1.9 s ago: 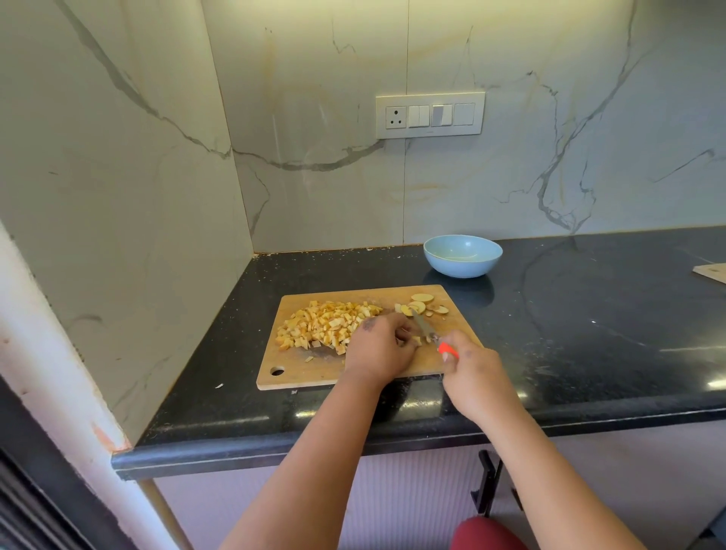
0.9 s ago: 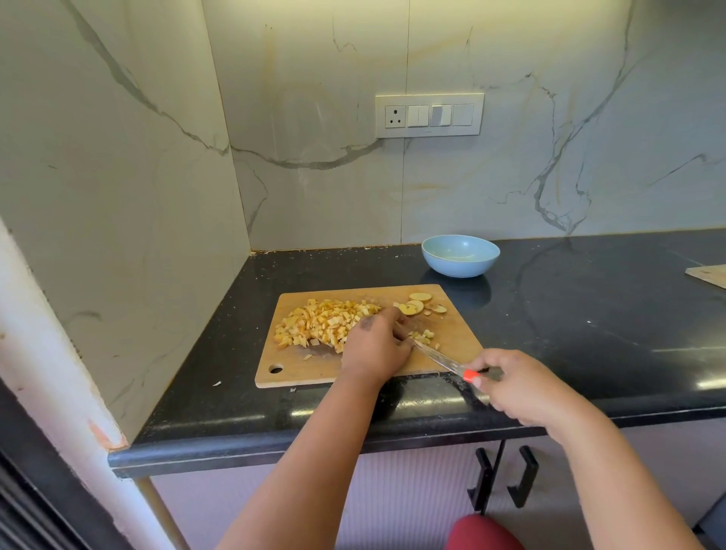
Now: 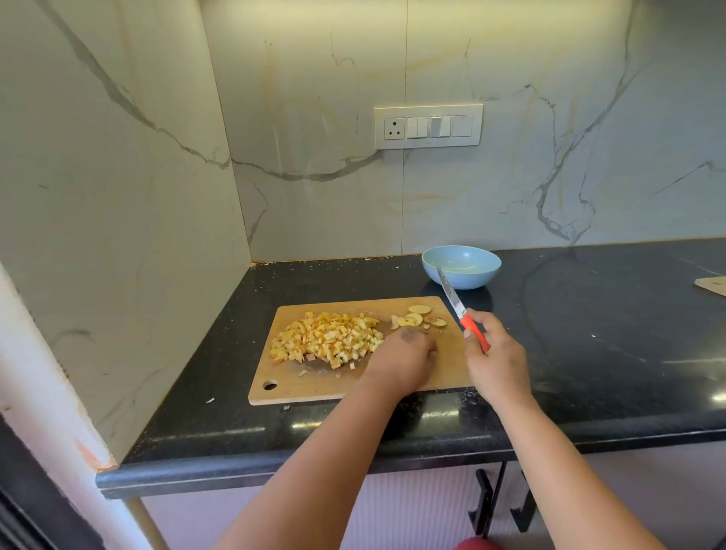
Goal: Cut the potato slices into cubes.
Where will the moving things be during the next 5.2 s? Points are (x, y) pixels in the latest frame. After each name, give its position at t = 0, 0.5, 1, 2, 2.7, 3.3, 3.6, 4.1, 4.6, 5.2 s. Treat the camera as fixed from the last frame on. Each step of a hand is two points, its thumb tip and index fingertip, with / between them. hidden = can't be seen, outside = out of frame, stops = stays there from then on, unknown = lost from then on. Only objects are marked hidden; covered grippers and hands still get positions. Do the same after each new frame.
orange-handled knife: (462, 313) (459, 315) (457, 314) (440, 355) (423, 357) (441, 377) (441, 368) (434, 376) (470, 325) (455, 319)
small potato slice: (397, 321) (397, 321) (400, 319) (417, 352) (411, 355) (406, 358) (409, 358) (407, 359) (395, 355) (395, 355)
left hand: (430, 346)/(429, 349) (371, 299)/(377, 295) (398, 322)/(398, 308) (412, 348)/(413, 345) (408, 349)/(408, 352) (403, 350)/(389, 322) (408, 348)/(388, 322) (396, 347)/(381, 319) (382, 340)/(384, 328) (401, 340)/(395, 315)
right hand: (471, 331)/(465, 315) (469, 330)/(462, 316) (466, 328)/(461, 316) (456, 379)/(438, 352) (453, 385)/(435, 371) (469, 398)/(449, 384) (471, 388)/(451, 373) (464, 404)/(438, 384) (485, 331)/(474, 327) (463, 329)/(456, 318)

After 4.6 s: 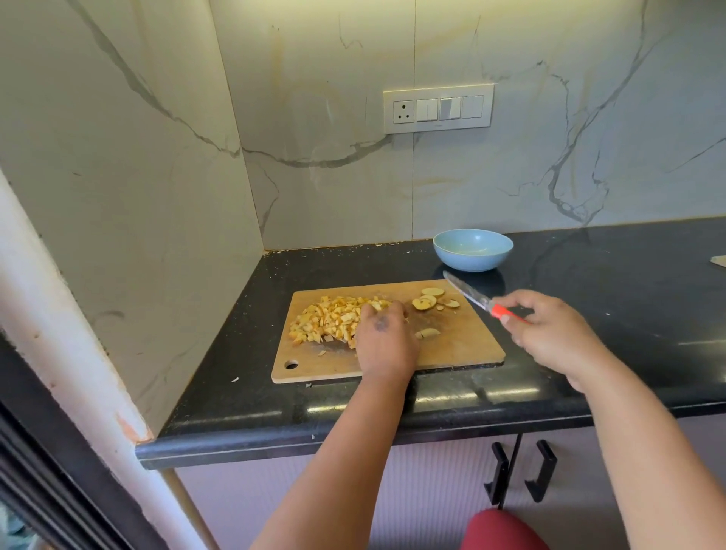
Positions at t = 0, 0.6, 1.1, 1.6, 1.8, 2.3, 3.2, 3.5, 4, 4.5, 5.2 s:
orange-handled knife: (485, 303) (470, 298) (470, 296) (471, 296) (473, 294) (469, 351) (454, 349) (453, 340) (458, 348) (480, 342) (450, 348)
potato slice with dark spot: (423, 303) (423, 303) (423, 303) (428, 300) (434, 298) (434, 310) (434, 332) stops
left hand: (398, 320)/(400, 309) (416, 320)/(409, 297) (401, 296)/(401, 286) (423, 301)/(422, 289) (442, 305)/(442, 300) (440, 336)/(437, 336) (427, 326)/(428, 323) (424, 327)/(429, 329) (425, 326)/(427, 329) (430, 328)/(426, 327) (420, 327)/(412, 313)
right hand: (501, 308)/(489, 305) (478, 308)/(471, 298) (479, 306)/(472, 296) (481, 305)/(474, 295) (482, 305)/(475, 293) (484, 368)/(470, 350) (470, 368)/(455, 347) (469, 356)/(452, 336) (474, 363)/(457, 350) (513, 341)/(501, 343) (473, 367)/(453, 350)

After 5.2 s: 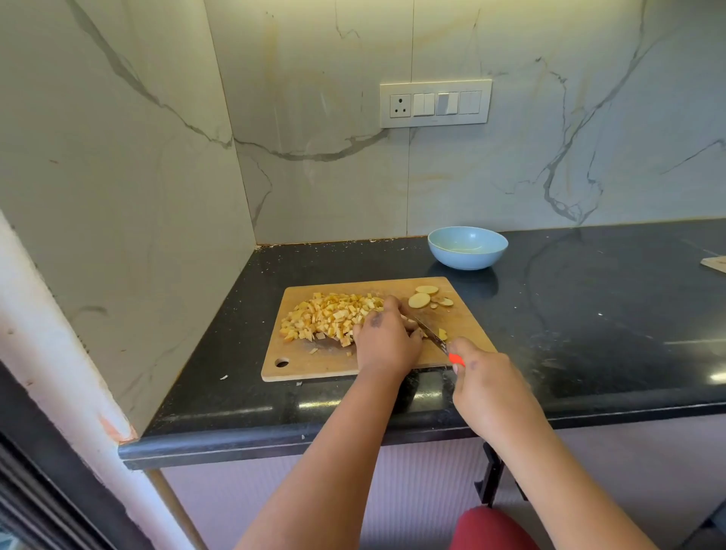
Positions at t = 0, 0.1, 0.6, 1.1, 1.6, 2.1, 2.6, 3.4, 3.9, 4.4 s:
orange-handled knife: (444, 347) (443, 345) (483, 333) (492, 321) (457, 346) (459, 335) (455, 339) (464, 335) (443, 333) (451, 348)
left hand: (413, 325)/(405, 311) (414, 325)/(405, 310) (415, 327)/(409, 310) (451, 326)/(432, 318) (437, 338)/(434, 307) (432, 343)/(438, 335) (429, 324)/(423, 311) (430, 328)/(429, 326) stops
right hand: (466, 367)/(447, 350) (473, 369)/(450, 347) (502, 336)/(488, 339) (504, 332)/(491, 323) (472, 359)/(457, 346) (472, 347)/(461, 336) (466, 351)/(456, 338) (478, 349)/(465, 334) (472, 356)/(455, 348) (468, 363)/(454, 354)

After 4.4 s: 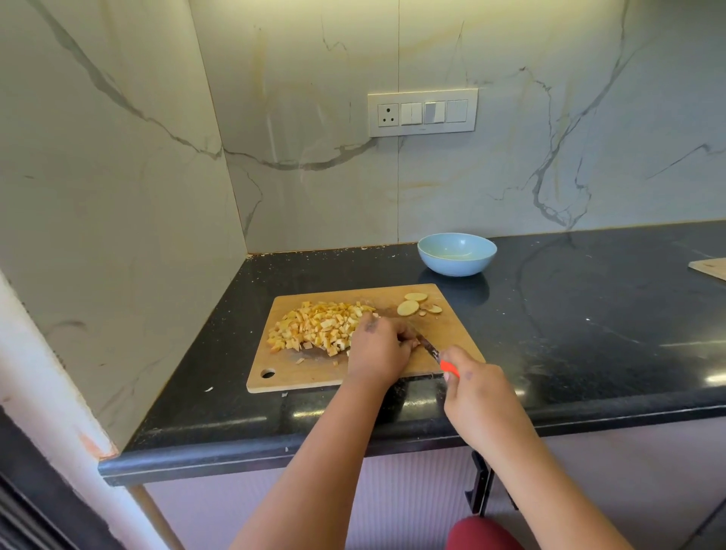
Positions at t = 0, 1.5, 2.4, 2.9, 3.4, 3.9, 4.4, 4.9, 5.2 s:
orange-handled knife: (437, 356) (452, 297) (454, 295) (463, 340) (437, 351) (452, 365) (438, 366) (486, 332) (478, 335)
round potato slice: (407, 307) (407, 307) (424, 313) (424, 347) (429, 348) (424, 347) (425, 345) (435, 343) (427, 342)
left hand: (413, 335)/(412, 334) (392, 307)/(390, 308) (416, 301)/(415, 299) (427, 346)/(424, 331) (423, 342)/(418, 334) (414, 339)/(413, 335) (415, 339)/(412, 337) (442, 337)/(419, 330) (417, 340)/(425, 324)
right hand: (453, 371)/(440, 362) (463, 308)/(456, 297) (463, 306)/(458, 294) (477, 373)/(464, 345) (464, 383)/(447, 367) (473, 388)/(454, 367) (475, 407)/(452, 390) (500, 351)/(487, 333) (493, 353)/(480, 336)

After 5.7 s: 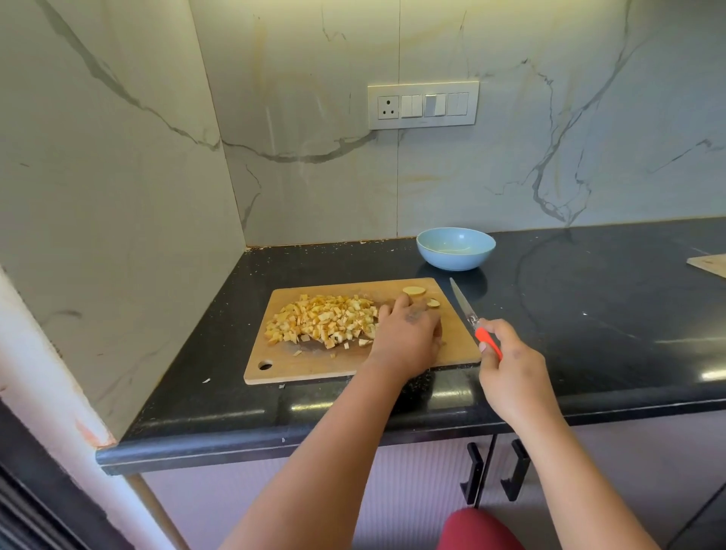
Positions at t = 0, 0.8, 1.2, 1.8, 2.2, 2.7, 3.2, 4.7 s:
orange-handled knife: (475, 322) (455, 343) (447, 345) (428, 353) (426, 343) (438, 358) (456, 297) (462, 293)
left hand: (441, 330)/(434, 326) (420, 334)/(413, 319) (418, 334)/(413, 329) (409, 334)/(402, 321) (403, 339)/(391, 313) (399, 337)/(385, 310) (438, 350)/(444, 327) (424, 309)/(408, 303)
right hand: (487, 344)/(478, 325) (469, 355)/(456, 342) (461, 365)/(447, 350) (448, 377)/(431, 356) (442, 364)/(427, 341) (458, 374)/(438, 363) (464, 305)/(456, 294) (471, 308)/(463, 293)

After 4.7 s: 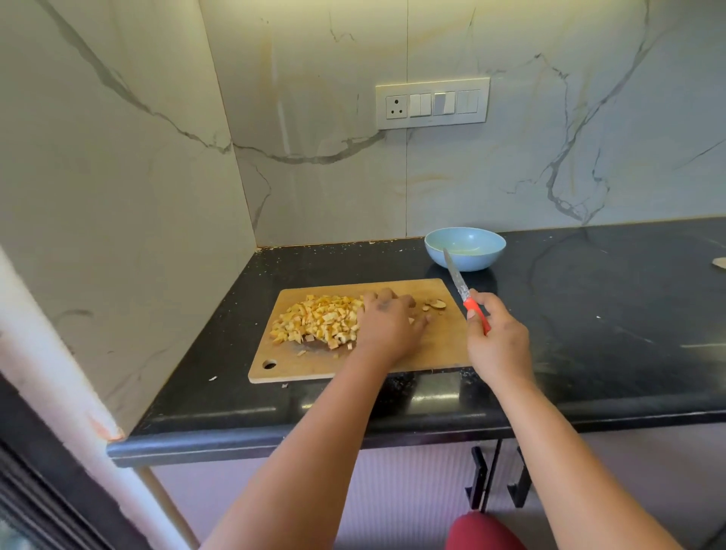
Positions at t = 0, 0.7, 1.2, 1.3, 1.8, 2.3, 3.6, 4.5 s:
orange-handled knife: (466, 295) (418, 321) (417, 327) (421, 328) (418, 331) (463, 330) (461, 320) (448, 341)
left hand: (427, 311)/(413, 304) (404, 326)/(410, 326) (401, 327)/(404, 330) (402, 329)/(406, 330) (400, 330)/(404, 334) (432, 320)/(409, 308) (434, 323)/(435, 304) (426, 327)/(421, 324)
right hand: (475, 311)/(467, 295) (443, 349)/(427, 336) (447, 352)/(428, 327) (447, 350)/(431, 325) (436, 343)/(425, 331) (474, 342)/(461, 333) (472, 335)/(460, 322) (466, 353)/(450, 338)

